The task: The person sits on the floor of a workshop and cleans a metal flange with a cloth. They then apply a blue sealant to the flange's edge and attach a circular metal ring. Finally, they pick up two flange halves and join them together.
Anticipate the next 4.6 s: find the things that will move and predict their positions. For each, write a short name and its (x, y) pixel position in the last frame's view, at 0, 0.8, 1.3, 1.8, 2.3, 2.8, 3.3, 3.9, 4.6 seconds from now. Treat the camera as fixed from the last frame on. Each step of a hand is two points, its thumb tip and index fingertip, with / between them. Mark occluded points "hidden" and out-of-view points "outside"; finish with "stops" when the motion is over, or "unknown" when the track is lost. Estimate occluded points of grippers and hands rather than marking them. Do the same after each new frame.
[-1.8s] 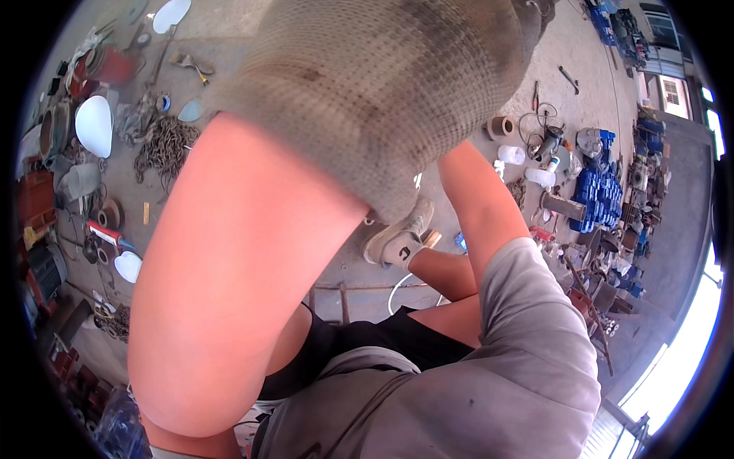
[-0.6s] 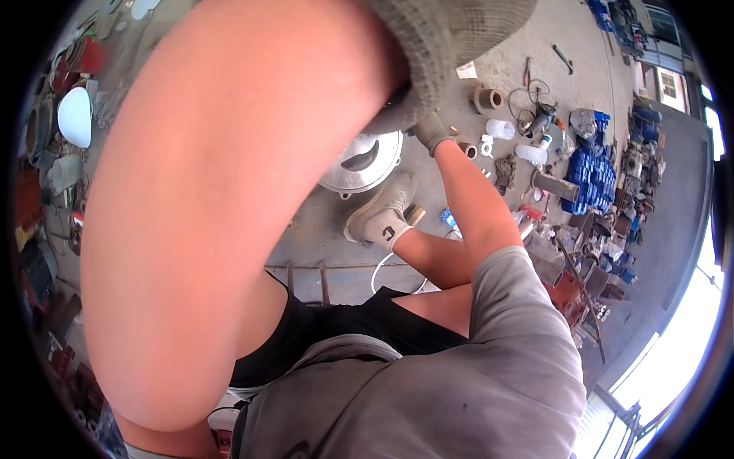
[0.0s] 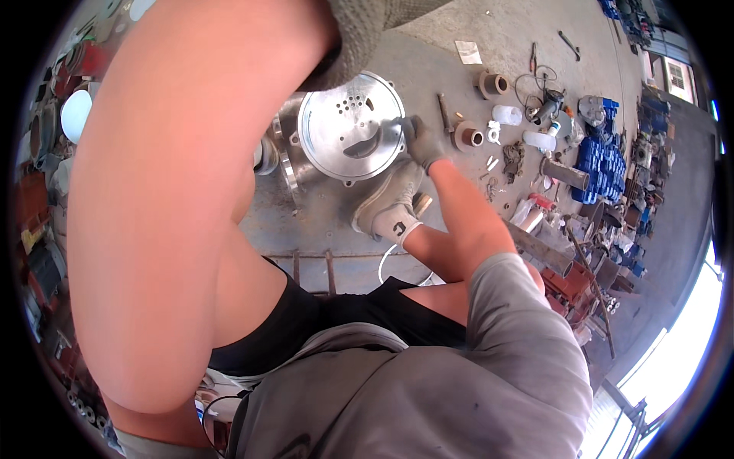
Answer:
right hand: (405, 121)/(405, 124) (420, 141)/(402, 145) (361, 178)/(361, 176) (384, 175)/(385, 163) (323, 173)/(332, 170) (400, 78)/(365, 86) (441, 97)/(411, 109) (300, 94)/(310, 92) (409, 152)/(406, 150)

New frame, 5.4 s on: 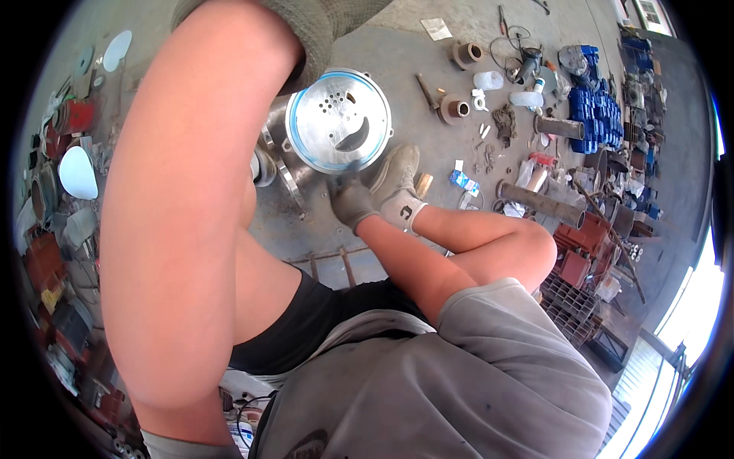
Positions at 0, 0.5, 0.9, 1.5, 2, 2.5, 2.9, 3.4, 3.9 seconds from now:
thin white gasket ring: (424, 248) (424, 248) (424, 248) (424, 248) (424, 248) (424, 248) (424, 248) (424, 244) (453, 258)
right hand: (331, 181)/(345, 167) (338, 119)/(328, 159) (353, 164)/(356, 179) (324, 192)/(336, 186) (574, 149)/(601, 123) (419, 254)/(428, 252) (428, 275)/(432, 278) (430, 262)/(432, 266) (449, 271)/(448, 271)

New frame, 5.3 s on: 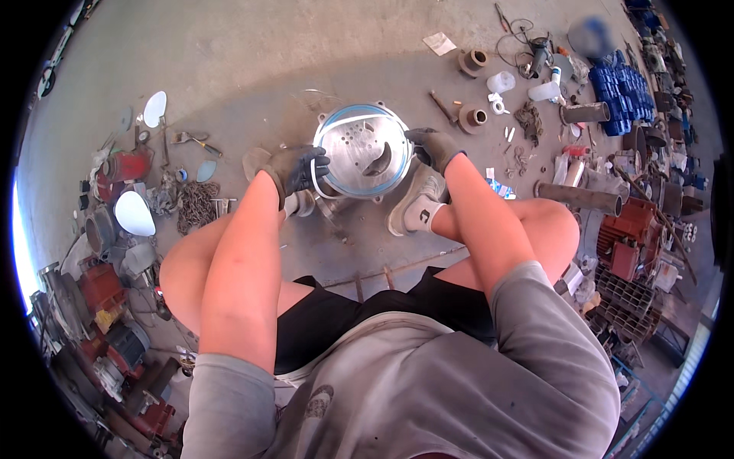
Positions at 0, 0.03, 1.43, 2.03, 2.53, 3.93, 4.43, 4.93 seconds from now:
left hand: (317, 146)/(324, 151) (318, 146)/(324, 150) outside (257, 21)/(240, 21) (275, 12)/outside outside outside outside
right hand: (407, 133)/(407, 134) (406, 132)/(406, 134) (392, 129)/(400, 122) (333, 132)/(331, 126) (350, 199)/(351, 192) (388, 133)/(393, 126) (380, 137)/(390, 132) (342, 129)/(352, 118)

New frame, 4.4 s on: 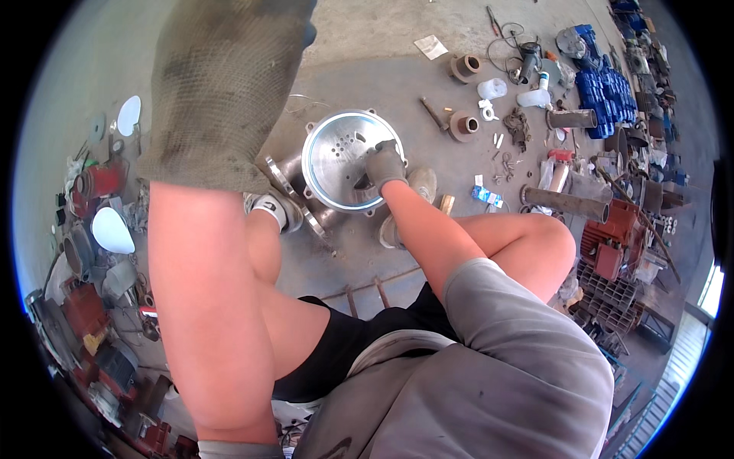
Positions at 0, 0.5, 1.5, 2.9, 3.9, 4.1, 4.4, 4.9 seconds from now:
left hand: outside outside outside (284, 19)/outside (286, 7)/outside (291, 4)/outside (316, 6)/outside (359, 12)/outside
right hand: (372, 148)/(382, 141) (332, 139)/(341, 127) (363, 139)/(372, 130) (335, 199)/(320, 182) (310, 173)/(312, 165) (337, 214)/(335, 207) (354, 214)/(354, 210) (402, 186)/(399, 181)

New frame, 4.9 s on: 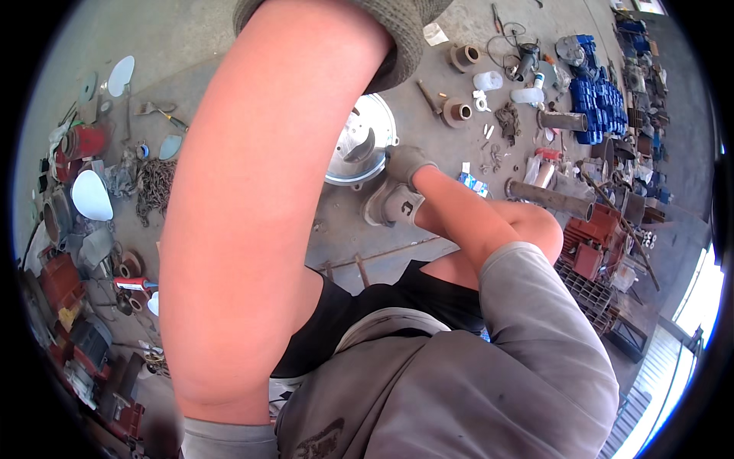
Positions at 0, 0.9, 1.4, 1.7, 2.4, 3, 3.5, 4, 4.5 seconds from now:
right hand: (391, 162)/(388, 158) (365, 169)/(372, 161) (365, 161)/(375, 160) (371, 149)/(381, 146) (328, 105)/(331, 104) (368, 130)/(377, 116) (374, 145)/(391, 132) (311, 153)/(302, 128) (322, 179)/(308, 153)

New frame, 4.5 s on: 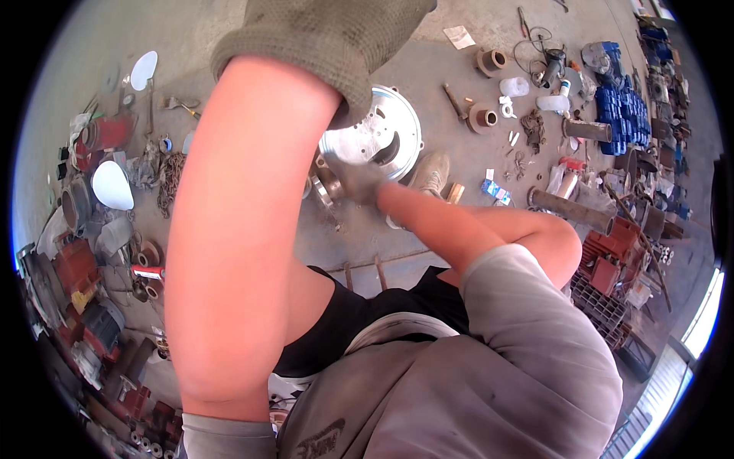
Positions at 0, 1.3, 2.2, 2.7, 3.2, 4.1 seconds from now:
right hand: (348, 180)/(335, 153) (396, 143)/(416, 123) (406, 187)/(412, 161) (377, 118)/(389, 92) (368, 205)/(368, 175) (509, 133)/(433, 105)

